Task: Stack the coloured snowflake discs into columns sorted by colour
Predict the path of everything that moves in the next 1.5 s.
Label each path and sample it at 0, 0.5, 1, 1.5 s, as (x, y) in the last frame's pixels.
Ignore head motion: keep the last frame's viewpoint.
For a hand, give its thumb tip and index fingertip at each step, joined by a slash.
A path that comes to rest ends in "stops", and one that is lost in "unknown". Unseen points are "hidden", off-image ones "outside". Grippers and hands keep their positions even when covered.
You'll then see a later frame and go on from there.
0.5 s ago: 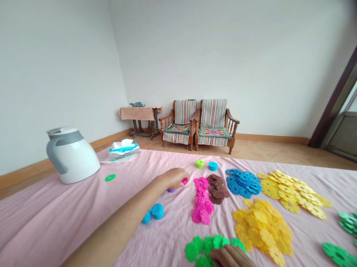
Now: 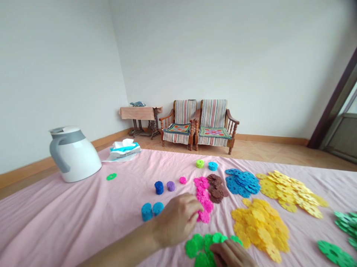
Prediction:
pink snowflake disc: (205, 217) (205, 217) (204, 217) (203, 224)
left hand: (197, 214)/(203, 217) (193, 245)/(197, 252) (188, 248)/(195, 249) (189, 249)/(194, 251)

